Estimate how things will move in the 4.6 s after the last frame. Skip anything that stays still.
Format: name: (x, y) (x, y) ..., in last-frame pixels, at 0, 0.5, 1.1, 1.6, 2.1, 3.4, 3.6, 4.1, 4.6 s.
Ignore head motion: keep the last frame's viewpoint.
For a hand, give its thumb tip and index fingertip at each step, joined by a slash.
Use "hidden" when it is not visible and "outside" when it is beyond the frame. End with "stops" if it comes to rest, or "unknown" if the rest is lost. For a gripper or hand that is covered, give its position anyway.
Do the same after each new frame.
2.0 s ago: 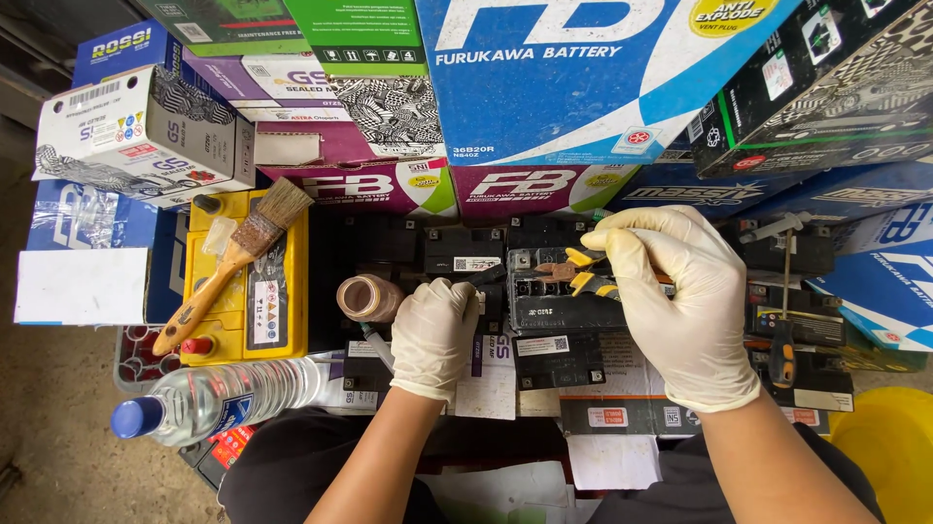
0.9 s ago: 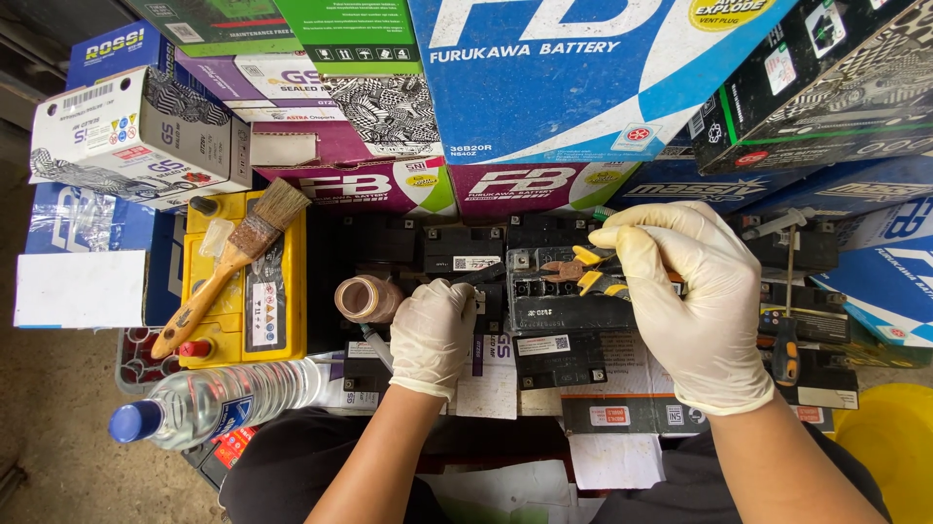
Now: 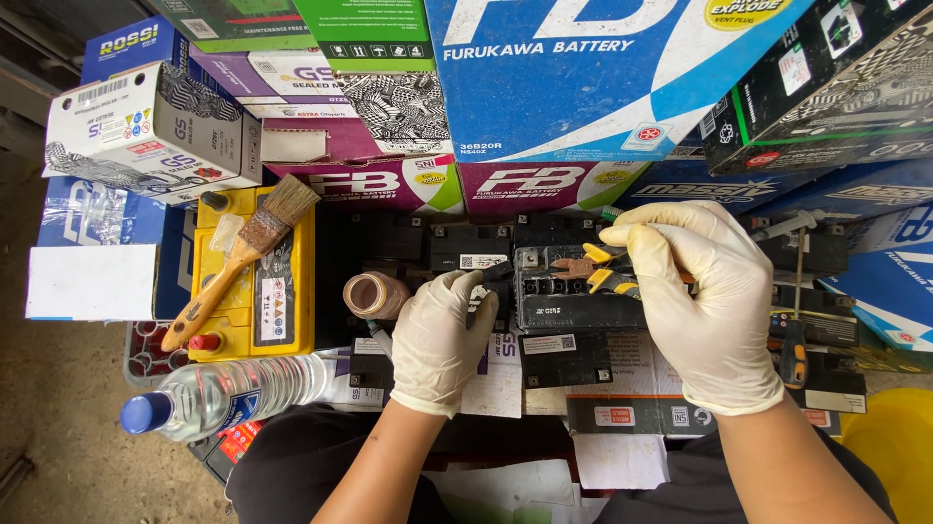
rusty cutting pliers with yellow and black handles: (609, 269) (605, 271) (602, 272) (609, 271) (630, 256) (662, 277) (667, 274) (664, 277) (672, 271)
left hand: (488, 296)/(479, 276) (506, 319)/(459, 251) (587, 484)/(561, 389) (345, 403)/(272, 352) (535, 328)/(475, 348) (572, 339)/(546, 238) stops
right hand: (644, 228)/(610, 236) (638, 229)/(606, 236) (636, 228)/(603, 237) (642, 228)/(608, 238) (671, 208)/(632, 219) (663, 234)/(671, 246) (669, 232)/(667, 237) (662, 242)/(667, 245) (677, 227)/(671, 233)

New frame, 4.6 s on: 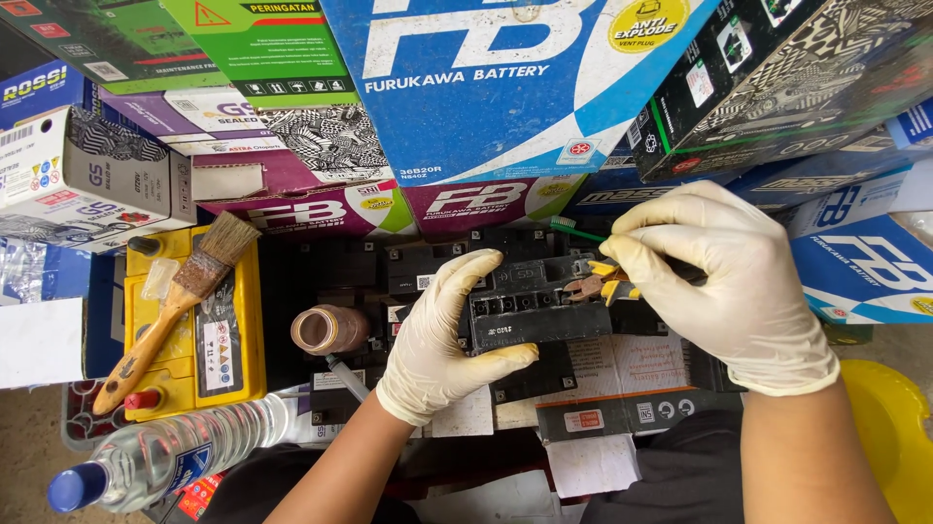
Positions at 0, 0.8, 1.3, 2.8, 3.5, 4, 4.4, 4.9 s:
rusty cutting pliers with yellow and black handles: (615, 281) (613, 281) (609, 290) (534, 293) (570, 269) (569, 265) (567, 265) (586, 259)
left hand: (530, 355)/(496, 259) (530, 355)/(496, 259) (531, 356)/(495, 259) (482, 304)/(482, 286) (446, 306)/(441, 290) (433, 337)/(431, 334) (430, 333)/(434, 326) (434, 325)/(437, 309)
right hand: (615, 238)/(610, 245) (611, 251)/(612, 247) (602, 258)/(605, 254) (537, 267)/(533, 256) (590, 238)/(573, 231) (598, 234)/(575, 230) (597, 230)/(573, 229) (621, 217)/(592, 219)

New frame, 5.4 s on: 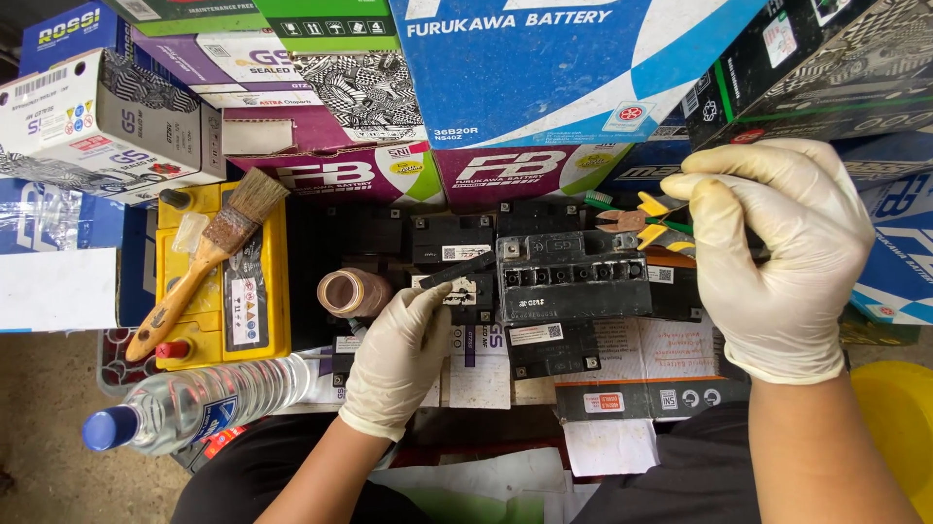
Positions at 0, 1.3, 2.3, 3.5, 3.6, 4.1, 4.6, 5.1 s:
rusty cutting pliers with yellow and black handles: (662, 223) (641, 235) (700, 261) (677, 261) (678, 260) (681, 258) (687, 258) (694, 258)
left hand: (444, 313)/(448, 283) (461, 360)/(433, 319) (601, 318)/(581, 234) (595, 327)/(545, 216) (589, 329)/(522, 204) (581, 335)/(510, 194) (585, 336)/(521, 199) (586, 336)/(526, 203)
right hand: (713, 175)/(675, 174) (686, 184)/(649, 189) (708, 209)/(701, 217) (662, 219)/(679, 225) (663, 222)/(677, 229) (677, 215)/(688, 220) (685, 216)/(693, 219) (699, 206)/(680, 213)

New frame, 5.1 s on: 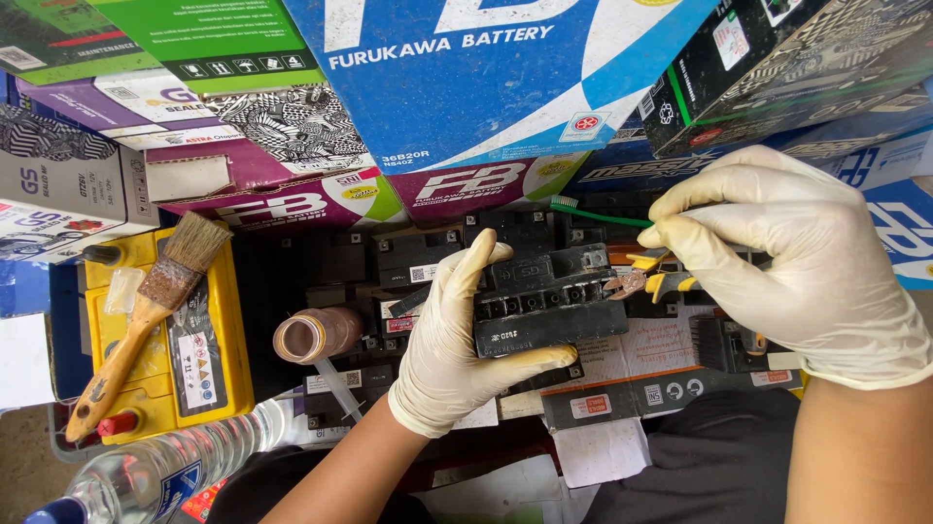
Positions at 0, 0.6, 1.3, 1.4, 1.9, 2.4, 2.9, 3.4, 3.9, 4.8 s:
rusty cutting pliers with yellow and black handles: (665, 275) (662, 279) (660, 280) (659, 277) (659, 279) (666, 271) (650, 274) (642, 276) (639, 274) (661, 342)
left hand: (564, 361)/(486, 230) (563, 359)/(489, 233) (563, 360)/(491, 233) (563, 360)/(491, 233) (563, 360)/(491, 233) (563, 359)/(491, 233) (562, 358)/(492, 233) (530, 346)/(502, 246) (521, 371)/(474, 281) outside
right hand: (664, 222)/(646, 229) (658, 224)/(667, 235) (649, 243)/(659, 238) (644, 245)/(659, 239) (644, 243)/(662, 244) (657, 215)/(654, 230) (637, 221)/(642, 234) (636, 224)/(640, 229) (606, 315)/(627, 224) (619, 367)/(648, 305)

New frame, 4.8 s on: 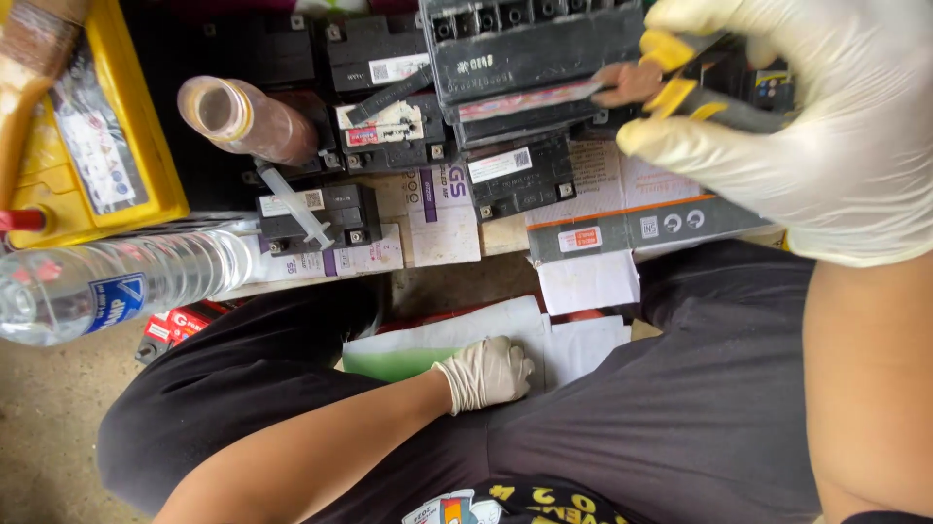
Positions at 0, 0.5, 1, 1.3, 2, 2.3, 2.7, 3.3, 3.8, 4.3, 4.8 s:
rusty cutting pliers with yellow and black handles: (682, 79) (664, 125) (597, 89) (520, 57) outside outside outside outside (687, 51) (655, 61) (652, 49)
left hand: (524, 378)/(511, 382) (546, 365)/(526, 368) (479, 261)/(473, 254) (403, 174)/(395, 164) (371, 152)/(393, 111) (362, 160)/(389, 96) (367, 147)/(385, 92) (399, 121)/(391, 40) (394, 109)/outside (385, 116)/(383, 18) (391, 225)/(385, 184)
right hand: (623, 125)/(672, 24) (573, 176)/(610, 60) (533, 136)/(571, 27) (488, 116)/(520, 0) (502, 5)/outside outside outside outside (637, 78)/(661, 59) (627, 100)/(648, 62) (632, 94)/(642, 31)

